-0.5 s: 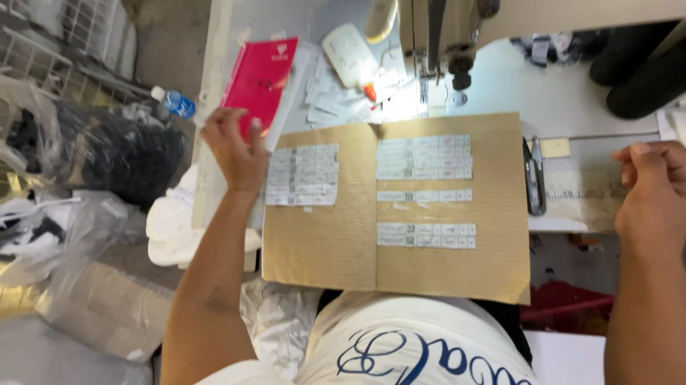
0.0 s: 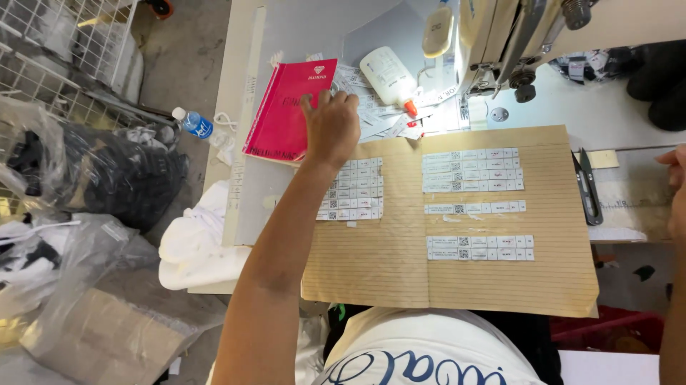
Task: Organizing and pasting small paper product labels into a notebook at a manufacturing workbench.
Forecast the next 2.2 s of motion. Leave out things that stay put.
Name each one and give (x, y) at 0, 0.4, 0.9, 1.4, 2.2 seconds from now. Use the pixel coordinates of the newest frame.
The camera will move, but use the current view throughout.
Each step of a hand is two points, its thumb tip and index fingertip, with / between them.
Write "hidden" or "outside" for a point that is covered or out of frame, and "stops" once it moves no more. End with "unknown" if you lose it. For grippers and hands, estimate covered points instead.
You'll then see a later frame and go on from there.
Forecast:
white paper label strip: hidden (471, 148) (459, 220) (507, 187) (495, 222)
left hand: (349, 108)/(353, 106) (430, 190)/(435, 183) (420, 209)/(421, 190) (442, 219)/(440, 202) (432, 223)/(433, 217)
right hand: (672, 166)/(655, 171) (494, 184)/(474, 184) (456, 231)/(469, 253) (476, 209)/(448, 206) (499, 219)/(474, 215)

